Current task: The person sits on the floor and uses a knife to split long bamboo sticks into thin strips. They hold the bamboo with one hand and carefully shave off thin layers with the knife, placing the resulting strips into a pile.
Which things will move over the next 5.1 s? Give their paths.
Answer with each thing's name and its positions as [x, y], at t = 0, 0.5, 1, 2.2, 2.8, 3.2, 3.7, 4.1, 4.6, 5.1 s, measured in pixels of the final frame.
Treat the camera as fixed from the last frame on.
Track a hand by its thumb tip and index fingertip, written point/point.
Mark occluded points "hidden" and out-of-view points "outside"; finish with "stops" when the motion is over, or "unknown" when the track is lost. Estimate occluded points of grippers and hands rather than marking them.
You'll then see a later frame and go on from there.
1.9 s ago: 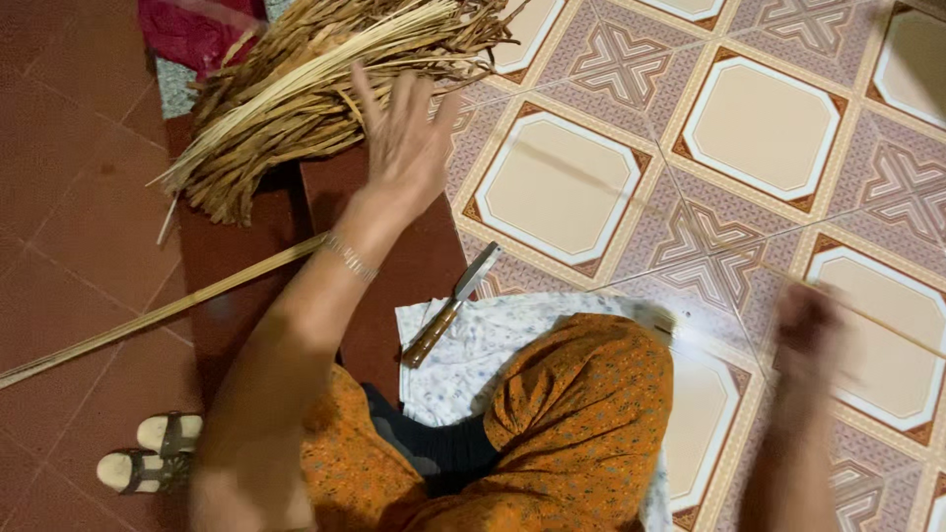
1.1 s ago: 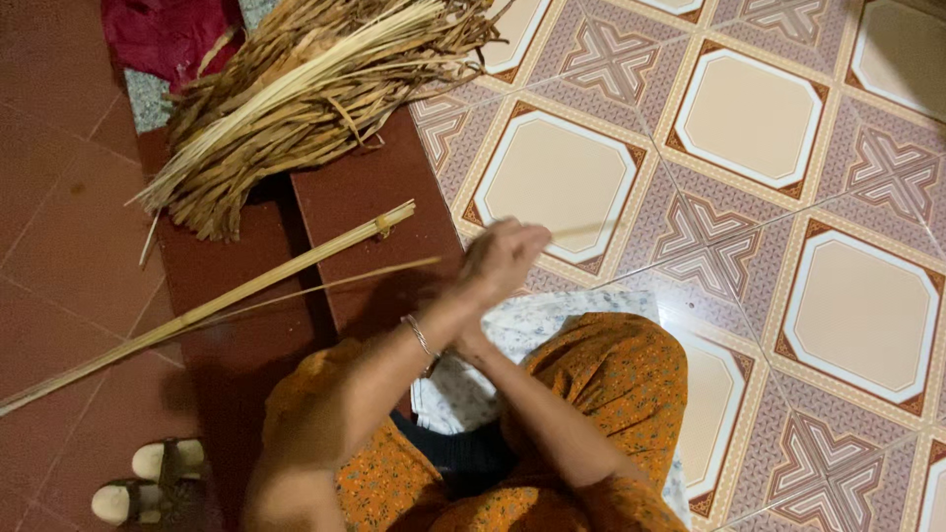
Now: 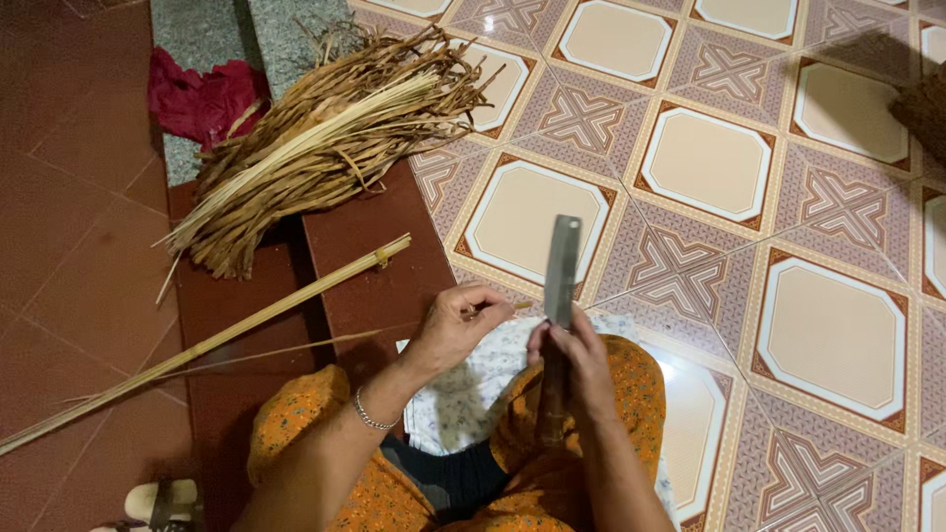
knife with wooden handle: [557, 328] [554, 369] [556, 373] [550, 372] [543, 373] [544, 367] [541, 370] [546, 356] [534, 364] [581, 345]
long bamboo strip: [318, 344] [316, 357] [320, 352] [321, 351] [318, 360] [318, 352] [313, 359] [327, 352] [352, 360] [405, 346]
left hand: [508, 309]/[515, 306] [513, 347]/[513, 343] [519, 348]/[517, 343] [520, 351]/[516, 353] [515, 357]/[509, 358] [512, 351]/[508, 356] [515, 351]/[502, 362] [500, 343]/[497, 351] [511, 344]/[504, 356] [497, 337]/[497, 344]
right hand: [553, 329]/[544, 307] [573, 357]/[528, 329] [578, 364]/[528, 344] [573, 371]/[527, 351] [564, 368]/[522, 351] [563, 355]/[517, 333] [561, 351]/[510, 337] [558, 339]/[515, 326] [552, 345]/[511, 345] [605, 322]/[543, 311]

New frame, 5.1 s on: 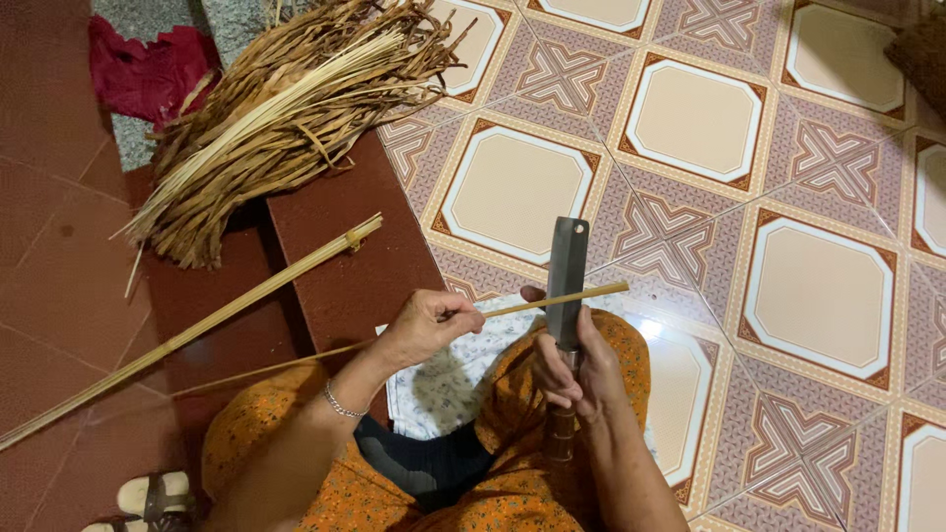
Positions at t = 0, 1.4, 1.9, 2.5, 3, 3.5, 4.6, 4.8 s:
knife with wooden handle: [562, 337] [572, 341] [544, 345] [581, 320] [560, 313] [580, 308] [534, 329] [574, 290]
long bamboo strip: [384, 338] [530, 302] [579, 296] [596, 272] [592, 253] [421, 242] [575, 248] [565, 252]
left hand: [481, 323]/[481, 329] [490, 311]/[482, 321] [490, 312]/[482, 323] [507, 295]/[503, 274] [579, 235]/[569, 234] [378, 224]/[387, 226] [570, 238]/[554, 186] [560, 257]/[555, 223]
right hand: [590, 303]/[526, 295] [603, 305]/[560, 315] [563, 310]/[527, 320] [593, 287]/[563, 287] [569, 274]/[549, 284] [599, 272]/[574, 276] [539, 282]/[522, 295] [591, 257]/[561, 267]

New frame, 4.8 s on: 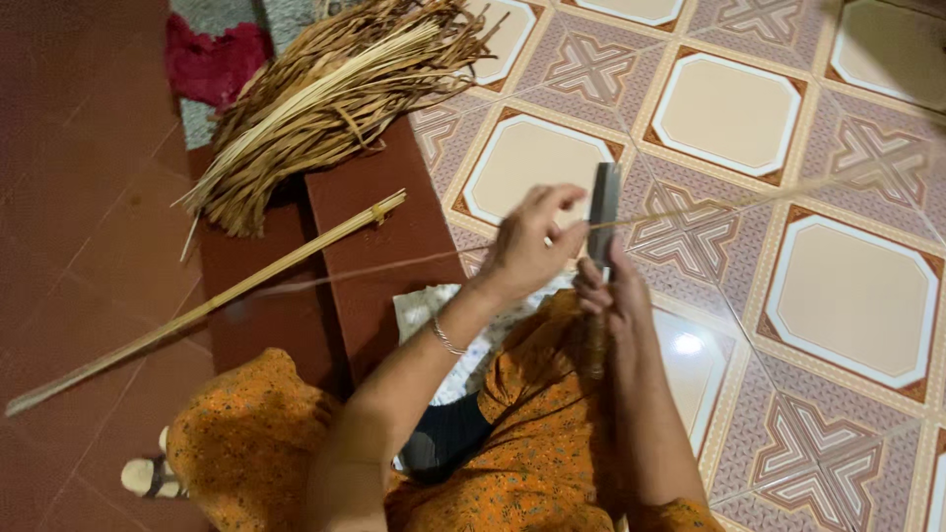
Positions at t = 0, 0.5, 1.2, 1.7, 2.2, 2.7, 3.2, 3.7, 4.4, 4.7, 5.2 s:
knife with wooden handle: [599, 269] [642, 269] [609, 257] [613, 250] [631, 254] [499, 298] [477, 290] [501, 283] [515, 266] [428, 296] [431, 293]
long bamboo strip: [591, 228] [579, 245] [676, 183] [432, 148] [342, 201] [356, 147] [520, 217] [274, 222] [224, 194] [216, 174] [122, 218]
left hand: [585, 228]/[581, 195] [571, 271]/[569, 247] [661, 201]/[639, 170] [478, 155]/[486, 161] [283, 193]/[296, 196] [375, 146]/[396, 151] [502, 224]/[496, 220] [315, 211]/[329, 217] [270, 186]/[288, 193] [269, 173]/[289, 181] [146, 207]/[167, 210]
right hand: [618, 237]/[587, 245] [658, 242]/[618, 243] [626, 215]/[604, 236] [634, 206]/[592, 207] [658, 213]/[620, 217] [503, 257]/[487, 270] [472, 254]/[463, 266] [507, 247]/[492, 259] [526, 241]/[500, 241] [433, 263]/[424, 281] [434, 260]/[428, 277]

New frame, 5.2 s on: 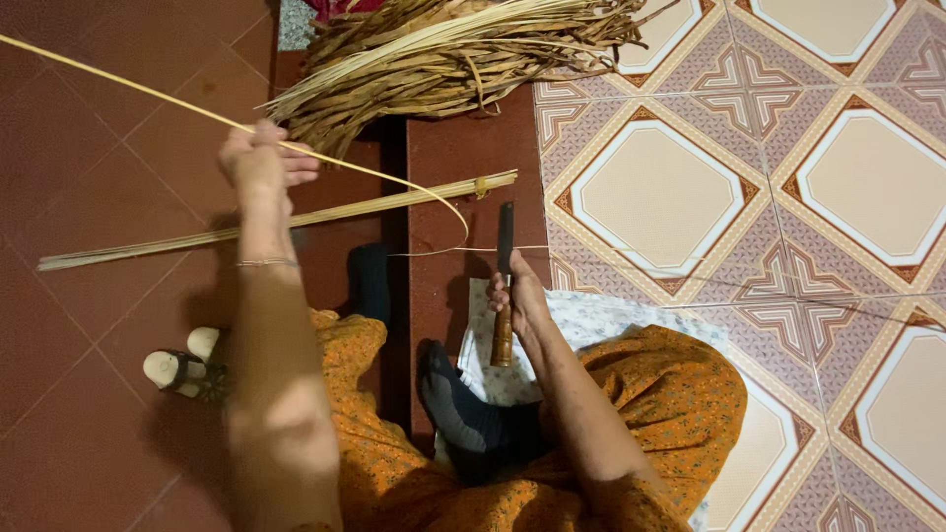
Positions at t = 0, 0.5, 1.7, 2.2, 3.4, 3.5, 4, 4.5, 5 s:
knife with wooden handle: [504, 281] [461, 287] [595, 293] [601, 287] [527, 318] [525, 327] [667, 267] [702, 254] [727, 266]
long bamboo strip: [236, 126] [367, 83] [672, 235] [685, 225] [671, 201] [615, 206] [535, 208] [531, 226] [490, 198]
thin bamboo shaving: hidden hidden hidden hidden [804, 270] [854, 304] stops
left hand: [263, 120]/[280, 129] [404, 86]/[418, 95] [548, 251]/[539, 253] [536, 251]/[517, 257] [505, 218]/[499, 218] [483, 207]/[481, 205] [273, 214]/[264, 209] [556, 233]/[562, 209] [574, 205]/[572, 206]
right hand: [517, 248]/[505, 264] [472, 256]/[458, 275] [609, 259]/[563, 252] [614, 259]/[579, 267] [521, 291]/[508, 297] [523, 302]/[508, 298] [699, 236]/[656, 229] [733, 238]/[709, 230] [763, 249]/[733, 239]

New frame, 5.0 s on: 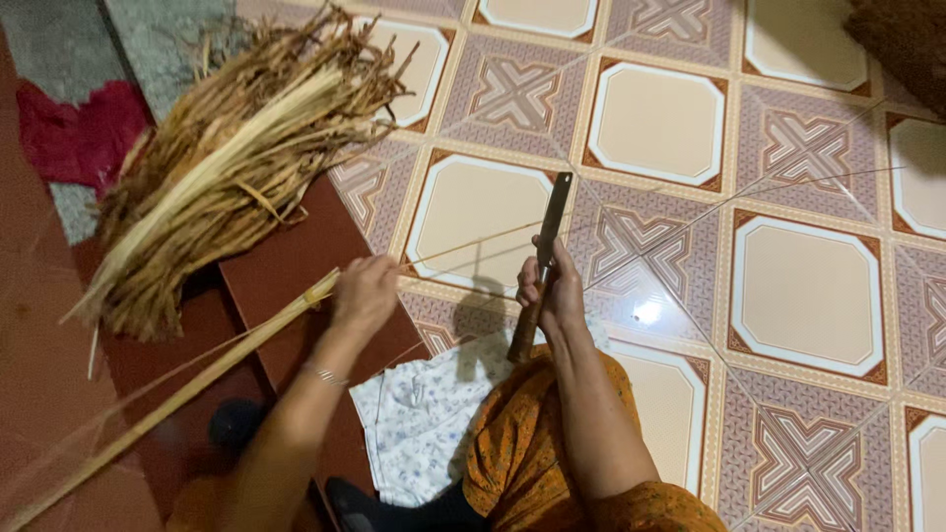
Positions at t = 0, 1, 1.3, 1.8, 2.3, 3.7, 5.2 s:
knife with wooden handle: [541, 267] [541, 440] [541, 442] [513, 458] [510, 492] [517, 497] [507, 477]
long bamboo strip: [303, 307] [234, 464] [230, 468] [223, 490] [186, 489] [189, 498] [206, 509]
left hand: [391, 272]/[392, 271] [444, 381]/[447, 373] [432, 391]/[436, 383] [451, 401]/[455, 395] [461, 433]/[459, 425] [464, 446]/[461, 439] [462, 423]/[459, 423]
right hand: [560, 242]/[536, 241] [562, 405]/[495, 366] [576, 406]/[505, 369] [526, 441]/[483, 389] [527, 463]/[472, 423] [538, 459]/[475, 445] [528, 441]/[479, 417]

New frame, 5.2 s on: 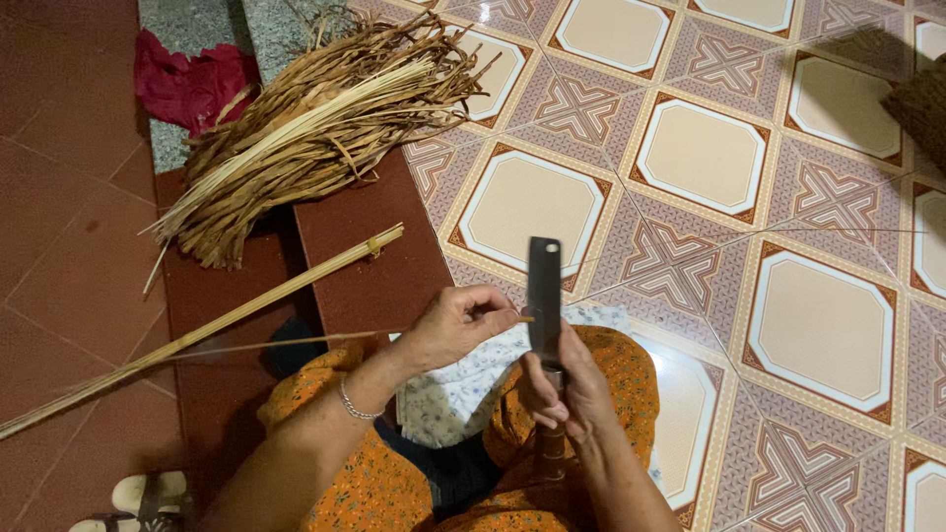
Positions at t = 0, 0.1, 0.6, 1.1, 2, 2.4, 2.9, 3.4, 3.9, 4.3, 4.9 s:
knife with wooden handle: [547, 356] [557, 353] [551, 352] [553, 345] [544, 331] [555, 323] [568, 311] [513, 312] [490, 340] [484, 328] [553, 307]
long bamboo strip: [296, 341] [305, 336] [316, 339] [336, 339] [345, 347] [372, 327] [373, 310] [371, 327] [394, 326] [397, 331] [371, 257]
left hand: [510, 320]/[505, 325] [508, 320]/[501, 326] [514, 320]/[502, 329] [525, 315]/[512, 292] [462, 261]/[464, 271] [373, 230]/[380, 240] [354, 208]/[370, 213] [486, 239]/[492, 240] [515, 260]/[513, 223] [509, 278]/[500, 273] [337, 239]/[346, 239]
right hand: [571, 326]/[530, 308] [580, 325]/[528, 308] [574, 324]/[523, 311] [566, 315]/[535, 311] [558, 295]/[529, 300] [569, 292]/[549, 298] [591, 283]/[555, 273] [541, 293]/[509, 280] [492, 292]/[474, 303] [489, 290]/[473, 302] [572, 276]/[546, 282]

